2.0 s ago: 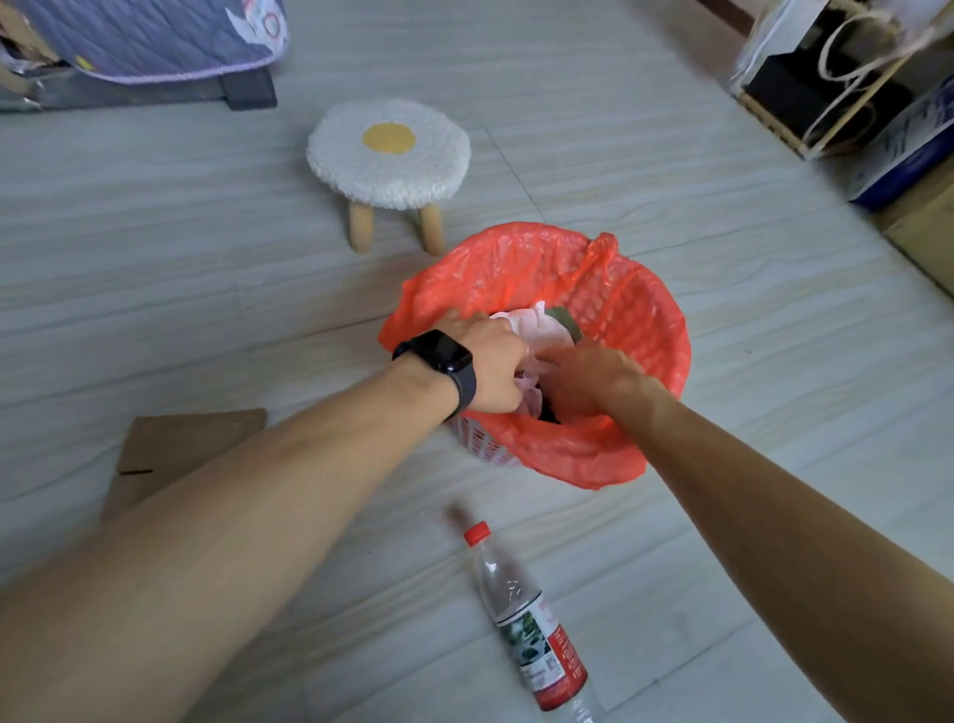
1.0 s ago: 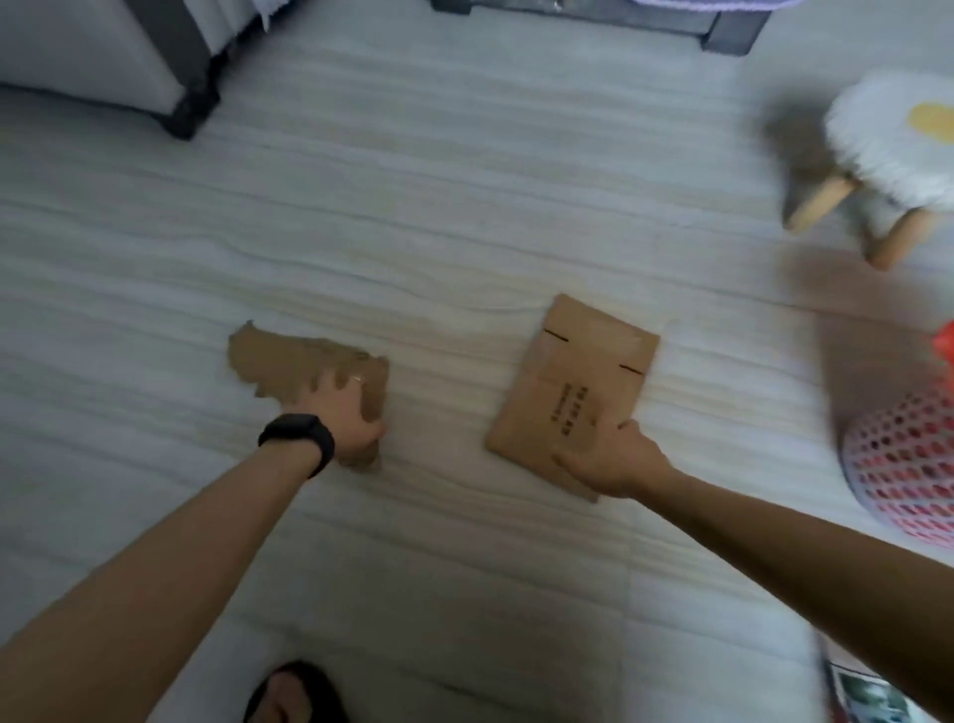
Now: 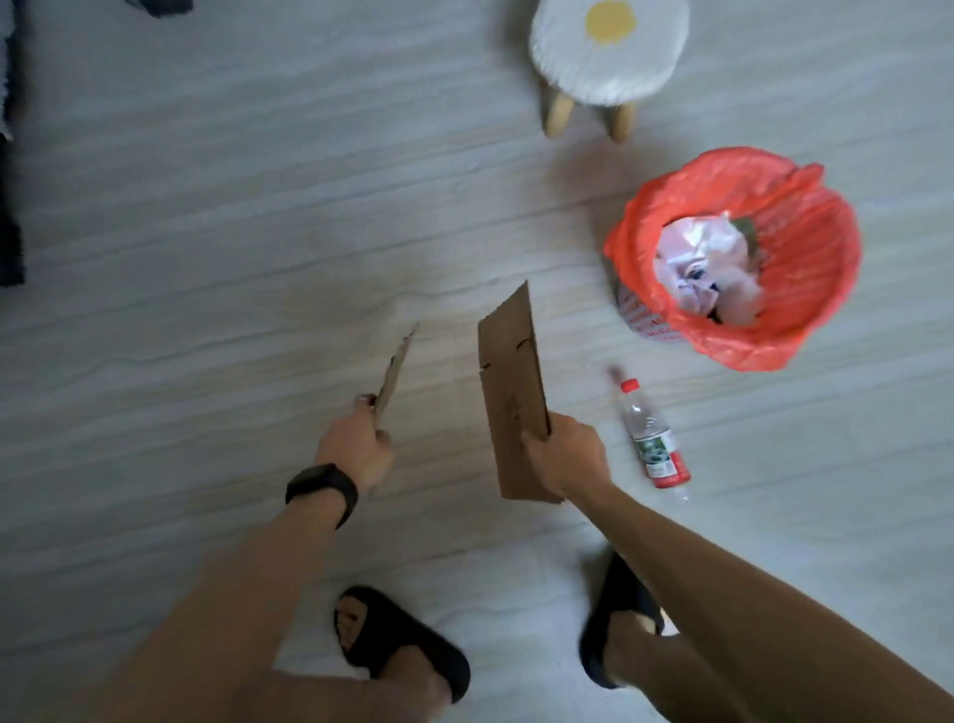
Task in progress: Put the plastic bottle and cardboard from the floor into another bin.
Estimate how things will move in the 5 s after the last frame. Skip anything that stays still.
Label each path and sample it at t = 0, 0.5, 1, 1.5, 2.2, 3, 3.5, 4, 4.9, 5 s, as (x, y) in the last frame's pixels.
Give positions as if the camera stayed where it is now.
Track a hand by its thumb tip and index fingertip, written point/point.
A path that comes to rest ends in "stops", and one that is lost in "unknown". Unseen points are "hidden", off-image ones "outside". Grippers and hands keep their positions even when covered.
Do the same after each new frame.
torn cardboard scrap: (394, 376) outside outside outside outside outside stops
rectangular cardboard piece: (516, 397) outside outside outside outside outside stops
small plastic bottle with red cap and label: (654, 441) (654, 441) (654, 441) (654, 441) (654, 441) (654, 441) (654, 441) (669, 459) outside outside
left hand: (378, 429)/(374, 398) outside outside outside outside outside outside (816, 547)/(774, 565) outside outside
right hand: (528, 427)/(532, 437) outside outside unknown

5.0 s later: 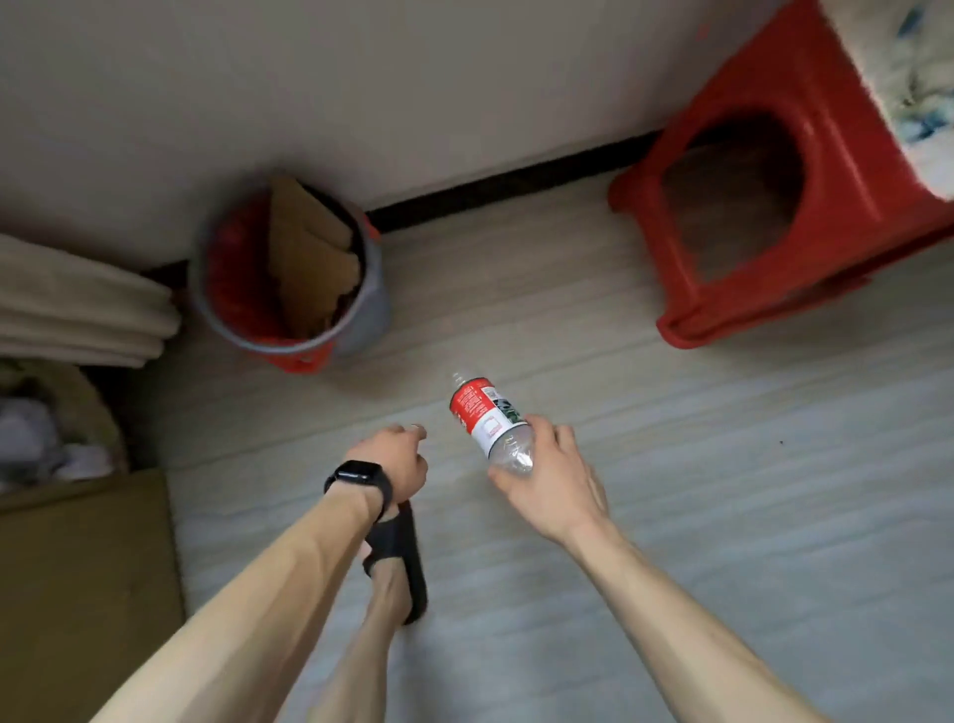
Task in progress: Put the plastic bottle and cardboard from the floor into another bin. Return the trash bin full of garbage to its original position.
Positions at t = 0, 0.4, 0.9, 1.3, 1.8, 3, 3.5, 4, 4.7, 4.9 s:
small plastic bottle with red cap and label: (493, 422) (240, 284) (257, 291) hidden hidden hidden hidden hidden hidden hidden
left hand: (418, 454)/(422, 429) (208, 375)/(200, 307) (345, 415)/(364, 375) (639, 598)/(664, 558) outside outside outside outside outside outside
right hand: (492, 467)/(526, 422) (238, 299)/(246, 262) (396, 436)/(396, 402) (686, 660)/(699, 636) outside outside outside outside outside outside

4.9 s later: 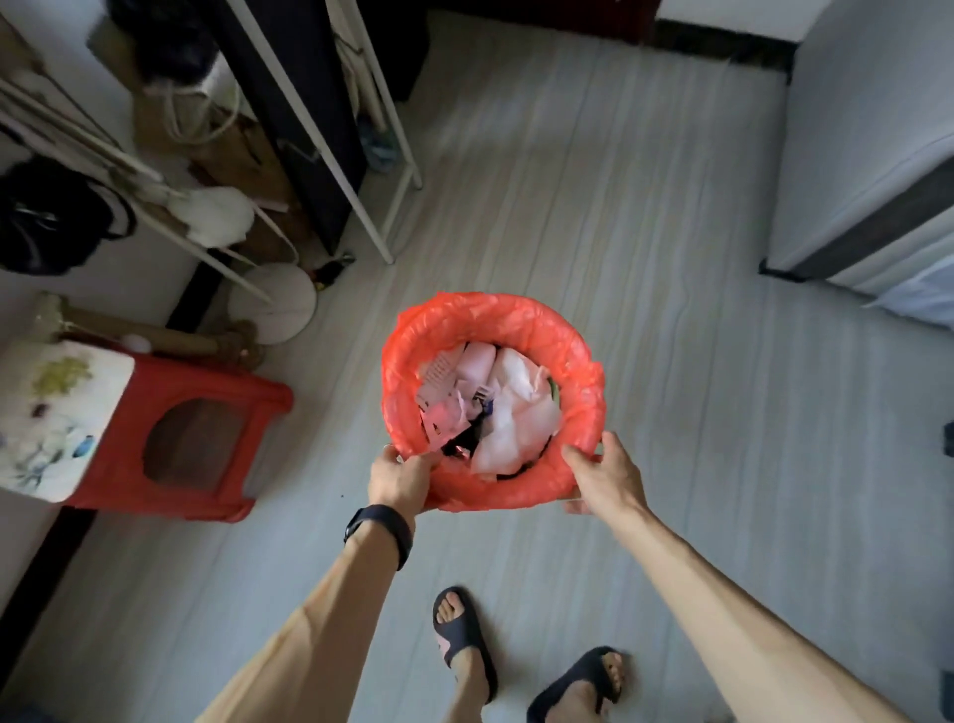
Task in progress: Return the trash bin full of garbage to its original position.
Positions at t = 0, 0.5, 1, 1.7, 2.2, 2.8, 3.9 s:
pink mesh trash bin with red liner: (492, 402) (628, 110) outside outside outside outside hidden
left hand: (439, 461)/(426, 449) (480, 200)/(454, 183) outside outside outside outside outside
right hand: (564, 444)/(578, 445) (675, 243)/(684, 247) outside outside outside (759, 49)/(761, 67) outside

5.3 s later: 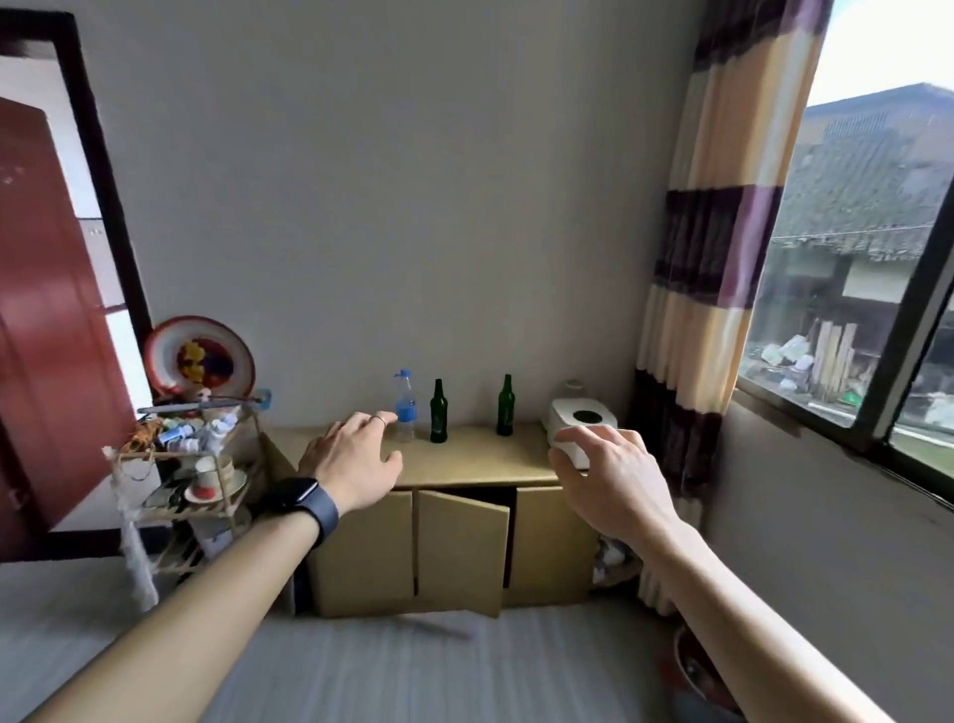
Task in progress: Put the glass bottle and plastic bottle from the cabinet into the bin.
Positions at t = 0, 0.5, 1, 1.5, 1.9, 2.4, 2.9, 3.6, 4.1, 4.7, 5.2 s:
green glass bottle: (438, 413) (438, 413) (438, 413) (441, 414) (446, 420) (528, 457) (654, 536) (706, 630) (702, 654) (706, 654) hidden
green glass bottle: (505, 407) (505, 407) (505, 407) (504, 404) (510, 415) (580, 485) (684, 581) (740, 643) (737, 666) (738, 661) (746, 660)
left hand: (398, 451)/(394, 417) (448, 354)/(447, 342) (453, 368)/(450, 360) (446, 387)/(445, 386) (453, 391)/(452, 394) (539, 427)/(530, 428) (658, 501)/(651, 508) (709, 612)/(703, 613) (739, 650)/(728, 654) (732, 651)/(735, 657) (643, 497)/(643, 499)
right hand: (556, 452)/(552, 437) (519, 346)/(521, 340) (509, 358)/(514, 352) (497, 371)/(505, 367) (507, 387)/(513, 388) (584, 443)/(590, 448) (698, 531)/(705, 541) (749, 611)/(753, 616) (757, 645)/(758, 643) (755, 654)/(755, 646) (675, 497)/(671, 495)

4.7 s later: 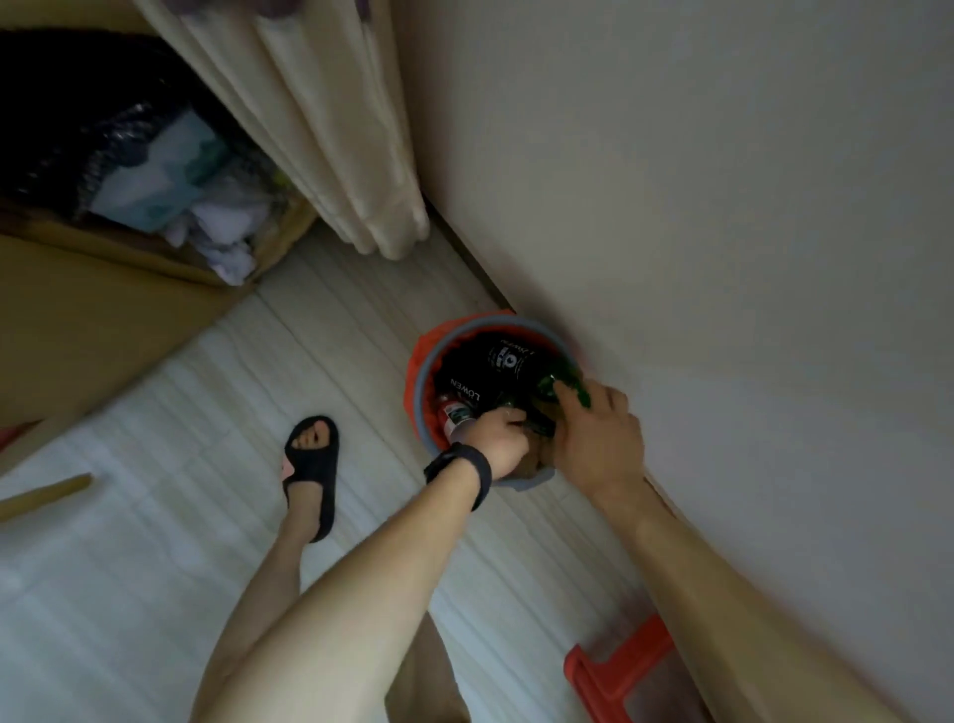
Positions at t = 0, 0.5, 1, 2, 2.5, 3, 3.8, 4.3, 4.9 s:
large plastic bottle with blue cap and label: hidden hidden hidden hidden hidden outside (535, 472) (509, 420) (513, 412)
left hand: (519, 439)/(525, 419) outside unknown
right hand: (565, 440)/(564, 394) outside unknown

